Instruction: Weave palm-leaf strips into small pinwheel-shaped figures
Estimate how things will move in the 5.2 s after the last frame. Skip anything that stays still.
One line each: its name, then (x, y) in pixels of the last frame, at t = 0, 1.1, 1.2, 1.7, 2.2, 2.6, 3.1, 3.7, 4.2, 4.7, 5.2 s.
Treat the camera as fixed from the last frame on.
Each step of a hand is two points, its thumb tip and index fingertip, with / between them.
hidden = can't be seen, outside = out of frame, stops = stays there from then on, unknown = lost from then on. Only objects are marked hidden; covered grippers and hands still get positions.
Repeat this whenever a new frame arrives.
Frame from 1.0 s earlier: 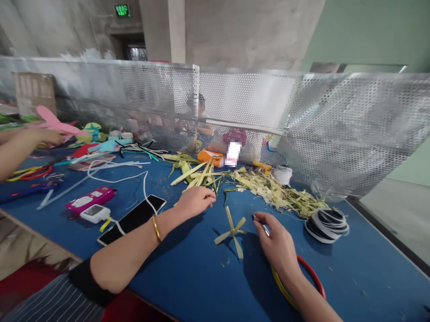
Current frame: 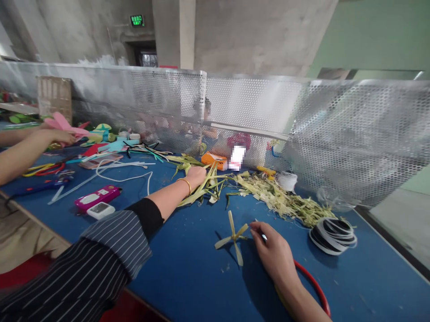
wide pale palm-leaf strip: hidden hidden hidden hidden (212, 170) (212, 159) (263, 216) (270, 219) (274, 213) (285, 205) (279, 203)
right hand: (254, 230)/(249, 228) (251, 233)/(246, 233) (250, 233)/(246, 233) (251, 233)/(245, 233) (251, 233)/(246, 233) (255, 228)/(250, 227) (271, 217)/(269, 212) (278, 218)/(274, 223) (287, 218)/(281, 220) (330, 211)/(330, 220) (344, 214)/(344, 222)

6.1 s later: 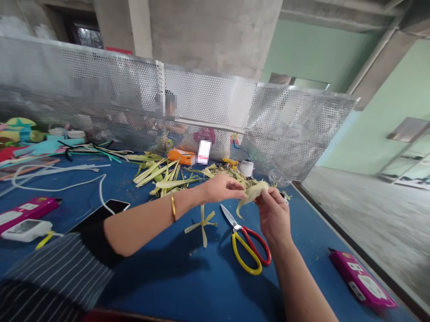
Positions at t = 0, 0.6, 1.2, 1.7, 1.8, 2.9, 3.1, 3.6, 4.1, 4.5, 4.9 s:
wide pale palm-leaf strip: (251, 193) (247, 196) (242, 194) (237, 187) (242, 182) (215, 178) (216, 179) (218, 180) (221, 188) stops
red and yellow scissors: (241, 235) (241, 235) (241, 235) (241, 235) (241, 235) (240, 235) (241, 228) (243, 212) (242, 215) (243, 215) (248, 208)
left hand: (244, 196)/(245, 192) (246, 202)/(240, 202) (224, 194)/(221, 196) (211, 181)/(210, 178) (219, 183)/(219, 183) (212, 186)/(212, 188) (212, 186)/(213, 189) (215, 186)/(211, 190) (220, 191)/(211, 195) (221, 194)/(214, 198) (218, 197)/(210, 198)
right hand: (264, 189)/(264, 193) (259, 190)/(260, 192) (261, 189)/(261, 192) (261, 190)/(259, 191) (268, 189)/(265, 188) (248, 241)/(244, 229) (248, 235)/(246, 227) (236, 219)/(237, 208) (232, 220)/(232, 210) (233, 217)/(235, 205) (236, 208)/(242, 201)

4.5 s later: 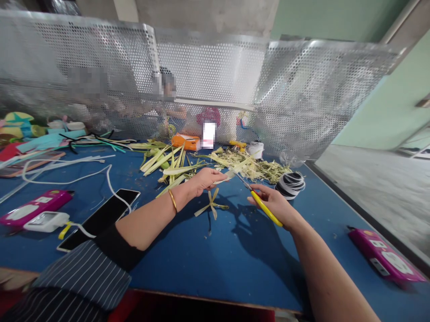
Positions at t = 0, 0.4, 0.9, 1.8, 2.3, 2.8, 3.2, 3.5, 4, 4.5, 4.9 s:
wide pale palm-leaf strip: (230, 174) (231, 174) (231, 174) (229, 180) (221, 175) (222, 178) (226, 191) (219, 185) (211, 174) (209, 174) (215, 177)
red and yellow scissors: (257, 198) (262, 191) (264, 190) (270, 208) (270, 208) (270, 208) (270, 208) (255, 200) (249, 190) (239, 201) (241, 204)
left hand: (232, 177)/(224, 182) (229, 180)/(220, 182) (227, 179)/(223, 183) (226, 186)/(222, 189) (224, 186)/(221, 192) (215, 181)/(212, 186) (226, 194)/(226, 193) (216, 186)/(215, 195) (208, 176)/(207, 184) (207, 175)/(206, 182) (214, 179)/(211, 187)
right hand: (245, 200)/(246, 189) (249, 192)/(253, 183) (252, 190)/(254, 184) (226, 192)/(225, 194) (220, 193)/(224, 197) (231, 186)/(235, 191) (230, 189)/(230, 196) (257, 200)/(255, 193) (247, 198)/(245, 184) (230, 206)/(232, 194) (229, 204)/(230, 197)

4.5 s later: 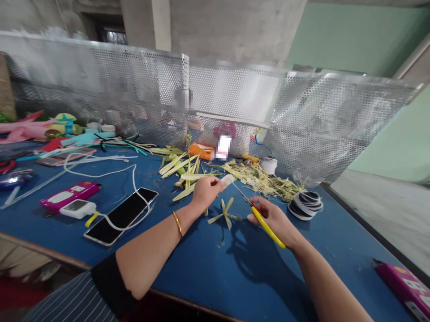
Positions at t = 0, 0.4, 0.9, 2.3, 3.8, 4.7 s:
wide pale palm-leaf strip: (226, 182) (232, 186) (227, 186) (239, 208) (235, 197) (241, 185)
red and yellow scissors: (256, 212) (258, 214) (259, 209) (268, 216) stops
left hand: (224, 182)/(222, 189) (231, 187)/(227, 194) (228, 186)/(225, 192) (242, 205)/(238, 208) (246, 205)/(243, 212) (246, 201)/(243, 208)
right hand: (246, 215)/(247, 204) (246, 213)/(245, 207) (249, 207)/(252, 203) (240, 201)/(242, 205) (250, 196)/(252, 202) (245, 201)/(246, 203)

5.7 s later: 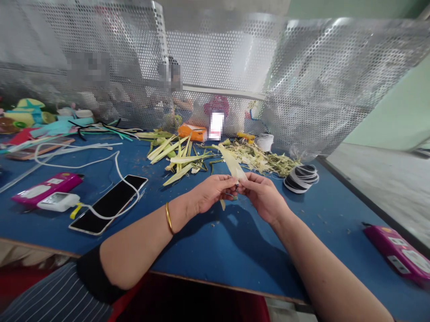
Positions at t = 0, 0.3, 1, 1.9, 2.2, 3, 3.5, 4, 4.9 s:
wide pale palm-leaf strip: (232, 165) (233, 168) (257, 165) (274, 152) (237, 168) (226, 170) (231, 172) (233, 173) (228, 173)
left hand: (243, 179)/(239, 187) (243, 184)/(236, 190) (194, 157)/(192, 155) (240, 143)/(242, 144) (242, 175)/(239, 178) (231, 178)/(228, 186) (234, 179)/(232, 183) (238, 185)/(236, 184) (232, 181)/(230, 181)
right hand: (239, 179)/(240, 182) (237, 178)/(240, 185) (268, 168)/(275, 172) (273, 160)/(276, 166) (244, 173)/(247, 184) (234, 189)/(228, 189) (236, 183)/(234, 187) (235, 183)/(240, 185) (236, 184)/(231, 184)

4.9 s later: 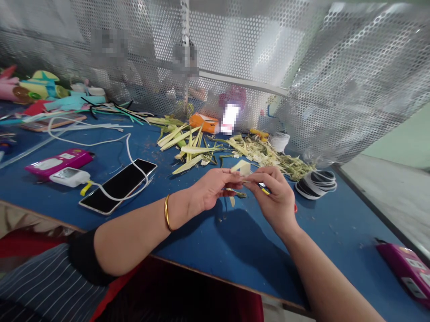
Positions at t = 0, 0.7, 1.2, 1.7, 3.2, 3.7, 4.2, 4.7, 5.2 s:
wide pale palm-leaf strip: (243, 168) (247, 167) (251, 170) (256, 175) (256, 176) (244, 170) (243, 169) (254, 175) (248, 170)
left hand: (246, 178)/(243, 177) (249, 179)/(246, 183) (248, 179)/(248, 186) (249, 180)/(247, 186) (247, 180)/(249, 180) (246, 180)/(242, 179) (244, 176)/(242, 178) (245, 180)/(247, 180) (244, 179)/(245, 181)
right hand: (250, 181)/(245, 181) (251, 180)/(248, 184) (248, 181)/(254, 175) (249, 180)/(253, 178) (251, 180)/(252, 183) (250, 180)/(247, 181) (250, 181)/(247, 181) (251, 180)/(251, 182) (251, 181)/(251, 182)

